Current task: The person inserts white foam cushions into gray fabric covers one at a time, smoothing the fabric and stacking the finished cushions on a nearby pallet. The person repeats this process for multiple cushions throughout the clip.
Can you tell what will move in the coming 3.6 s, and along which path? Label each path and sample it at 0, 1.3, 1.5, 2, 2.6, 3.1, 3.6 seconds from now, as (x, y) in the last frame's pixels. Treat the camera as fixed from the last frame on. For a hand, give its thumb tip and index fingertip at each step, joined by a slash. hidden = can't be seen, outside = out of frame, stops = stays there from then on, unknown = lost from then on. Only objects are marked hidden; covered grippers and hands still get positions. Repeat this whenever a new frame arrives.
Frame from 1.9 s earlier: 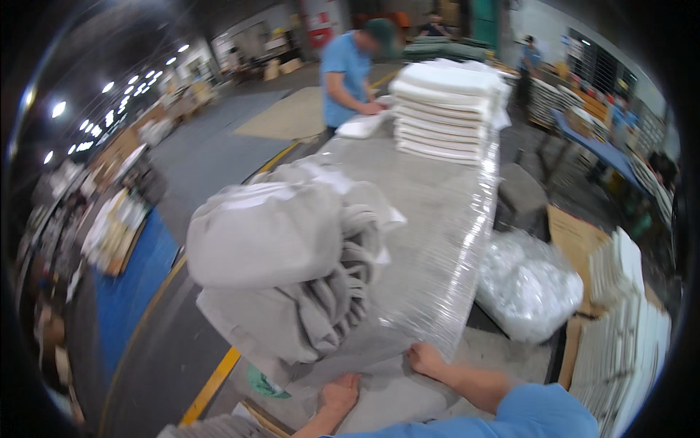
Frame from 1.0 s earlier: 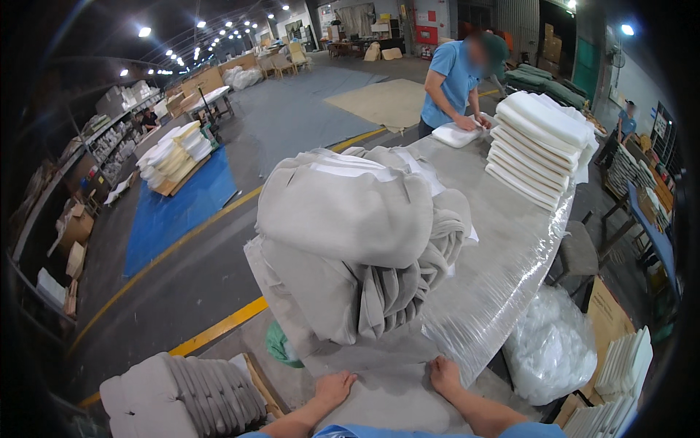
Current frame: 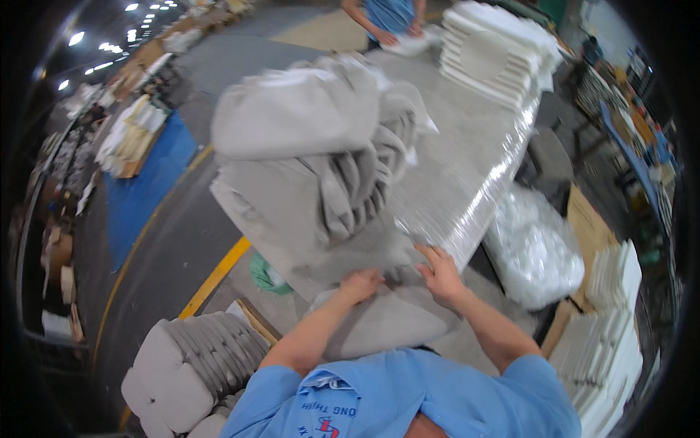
gray fabric-covered cushion: (385, 318) (389, 310) (395, 313) (384, 315) (465, 246) (392, 328) (388, 333)
left hand: (385, 278)/(378, 269) (338, 325)/(346, 311) (340, 308)/(345, 299) (315, 309)/(307, 306) (355, 304)/(361, 297) (343, 308)/(343, 302) (348, 328)/(336, 328)
right hand: (420, 268)/(420, 257) (443, 302)/(437, 290) (439, 298)/(433, 287) (456, 300)/(458, 298) (473, 308)/(492, 267) (397, 356)/(372, 342) (421, 291)/(428, 279)

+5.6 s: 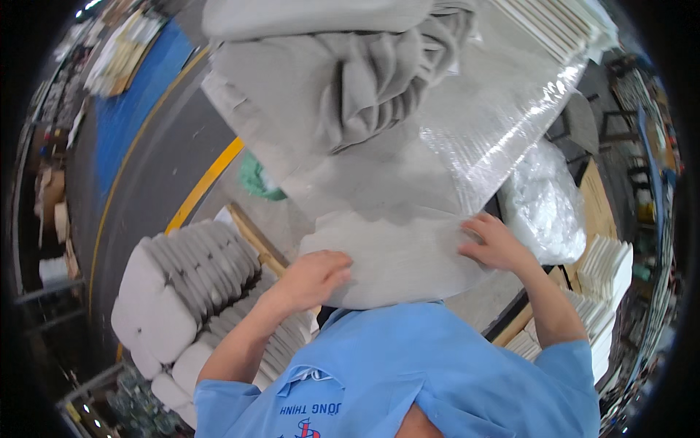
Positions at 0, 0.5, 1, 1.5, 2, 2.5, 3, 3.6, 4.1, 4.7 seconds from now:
gray fabric-covered cushion: (394, 257) (399, 258) (405, 262) (402, 253) (396, 257) (395, 255) (396, 252) (391, 251) (388, 243) (389, 234)
left hand: (344, 275)/(350, 256) (359, 255)/(358, 234) (363, 242)/(364, 224) (379, 281)/(381, 258) (390, 237)/(379, 209) (385, 201)/(376, 200) (381, 198)/(371, 199) (349, 206)/(338, 211) (329, 230)/(331, 226) (298, 210)/(310, 217)
right hand: (459, 245)/(461, 223) (449, 234)/(461, 210) (448, 208)/(459, 208) (418, 274)/(420, 250) (411, 206)/(411, 196) (412, 194)/(416, 191) (409, 193)/(411, 189) (423, 200)/(424, 197) (446, 241)/(441, 222) (483, 205)/(479, 205)

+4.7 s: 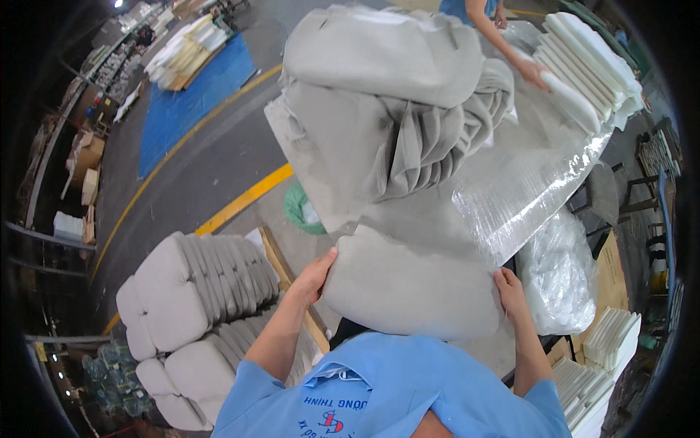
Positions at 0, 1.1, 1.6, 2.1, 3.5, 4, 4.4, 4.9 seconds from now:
gray fabric-covered cushion: (410, 285) (421, 288) (421, 285) (471, 278) (431, 269) (437, 268) (451, 275) (444, 274)
left hand: (335, 247)/(343, 257) (314, 253)/(332, 241) (307, 234)/(332, 228) (444, 160)/(459, 176) (445, 162)/(460, 171) (466, 149)/(470, 154) (469, 211)/(473, 180) (468, 182)/(465, 181)
right hand: (497, 271)/(494, 271) (504, 319)/(491, 308) (490, 329)/(484, 318) (476, 343)/(463, 332) (475, 148)/(456, 152) (472, 166)/(470, 155) (477, 188)/(478, 172) (478, 184)/(478, 177)

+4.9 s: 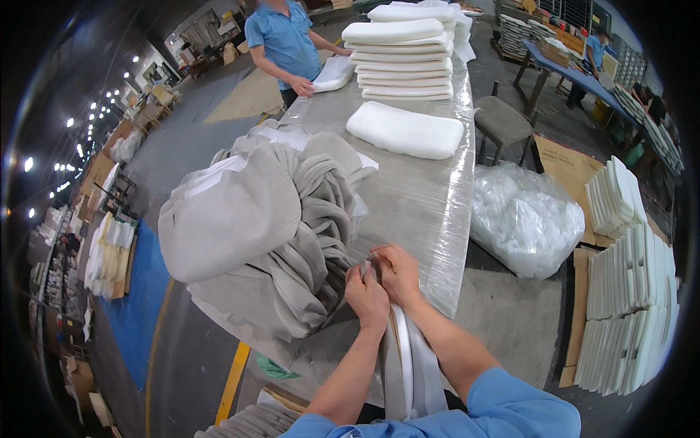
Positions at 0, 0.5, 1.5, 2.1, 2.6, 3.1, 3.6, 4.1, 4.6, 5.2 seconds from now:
gray fabric-covered cushion: (407, 350) (396, 349) (391, 343) (413, 382) (410, 378) (409, 358) (375, 367) (381, 374) outside outside
left hand: (367, 266)/(367, 264) (366, 271)/(368, 270) (304, 390)/(307, 383) (362, 404)/(351, 395) (378, 354)/(371, 353) (381, 340)/(378, 338) (337, 390)/(345, 384) (302, 406)/(324, 395) outside outside
right hand: (379, 258)/(374, 252) (376, 265)/(373, 263) (491, 262)/(463, 275) (437, 332)/(443, 324) (424, 313)/(427, 313) (424, 305)/(427, 305) (455, 290)/(447, 272) (444, 309)/(438, 284) (361, 427)/(345, 404) outside

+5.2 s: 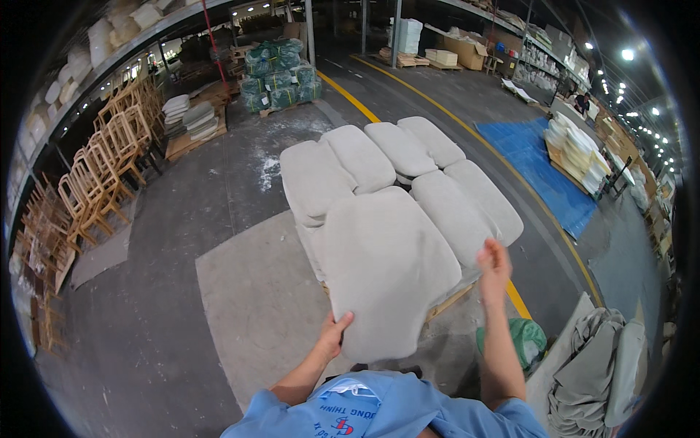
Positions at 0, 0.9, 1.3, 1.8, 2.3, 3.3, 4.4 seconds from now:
gray fabric-covered cushion: (377, 279) (365, 274) (362, 264) (366, 264) (369, 263) (366, 266) (374, 252)
gray fabric-covered cushion: (424, 235) (413, 235) (411, 233) (409, 233) (410, 234) (412, 229) (418, 218)
left hand: (353, 314)/(348, 304) (357, 295)/(347, 295) (354, 286)/(345, 286) (364, 287)/(341, 287) (363, 278)/(332, 277) (358, 276)/(327, 273) (363, 261)/(335, 257)
right hand: (477, 254)/(483, 244) (451, 269)/(452, 266) (453, 266)/(449, 266) (450, 264)/(448, 273) (461, 310)/(461, 316) (423, 250)/(438, 230) (428, 230)/(439, 215)

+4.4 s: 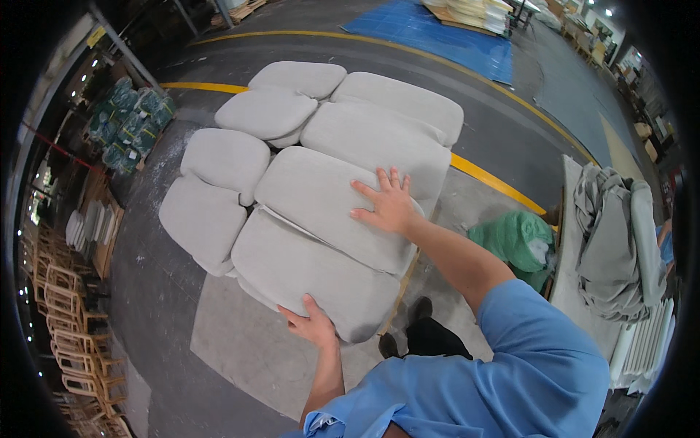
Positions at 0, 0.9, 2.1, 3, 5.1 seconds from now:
gray fabric-covered cushion: (312, 274) (313, 275) (332, 296) stops
white foam cushion: (621, 353) (621, 353) (621, 353) (621, 353) (640, 374)
left hand: (307, 298)/(279, 308) (302, 291)/(271, 304) (357, 363)/(354, 355) (443, 362)/(435, 358) (513, 328)/(503, 321)
right hand: (354, 213)/(357, 182) (347, 208)/(349, 177) (482, 385)/(482, 378) (495, 415)/(489, 415) unknown

